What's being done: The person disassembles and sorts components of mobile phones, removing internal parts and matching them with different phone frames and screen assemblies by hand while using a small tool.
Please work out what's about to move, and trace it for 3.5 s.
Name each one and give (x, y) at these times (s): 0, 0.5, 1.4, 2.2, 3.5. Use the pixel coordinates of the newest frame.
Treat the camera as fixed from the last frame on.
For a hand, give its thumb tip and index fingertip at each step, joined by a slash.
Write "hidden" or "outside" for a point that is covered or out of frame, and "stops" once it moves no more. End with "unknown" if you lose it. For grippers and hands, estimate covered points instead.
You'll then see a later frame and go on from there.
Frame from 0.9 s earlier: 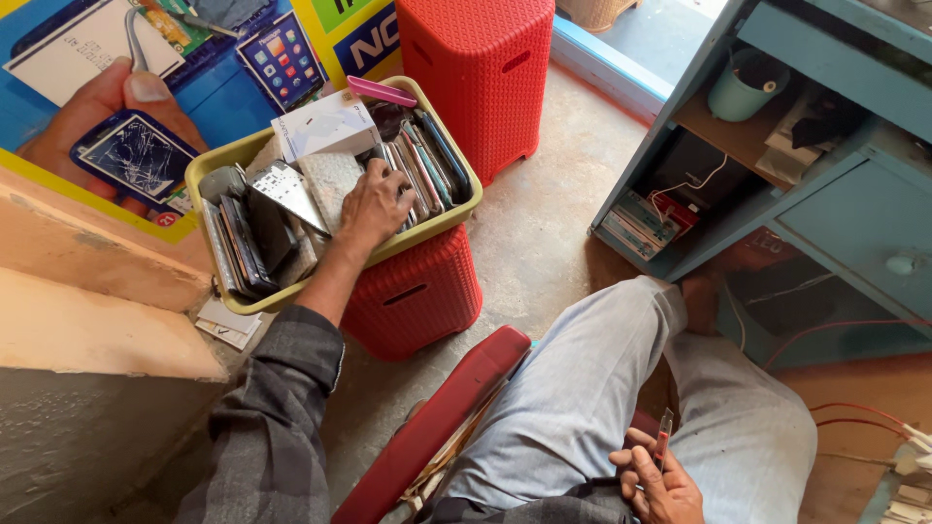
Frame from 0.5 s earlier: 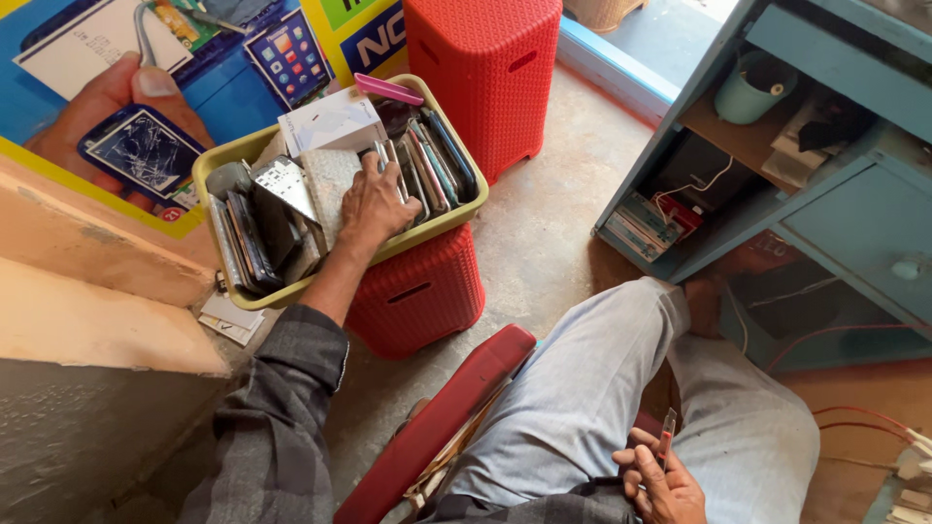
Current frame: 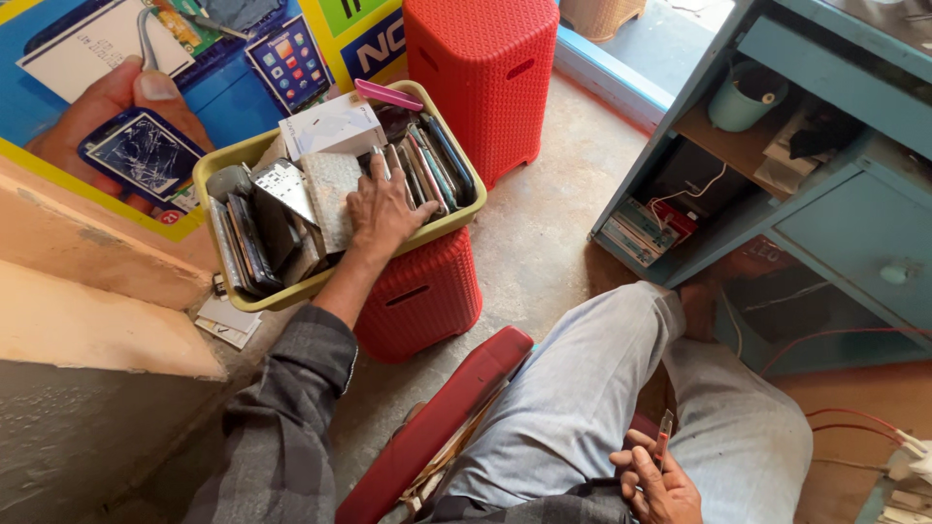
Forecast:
grey metal phone frame: (382, 167) (391, 171) (392, 162) (394, 178) (379, 149)
left hand: (433, 210)/(393, 179) (410, 218)/(396, 177) (383, 178)/(380, 159) (376, 189)/(366, 179) (390, 148)/(354, 143)

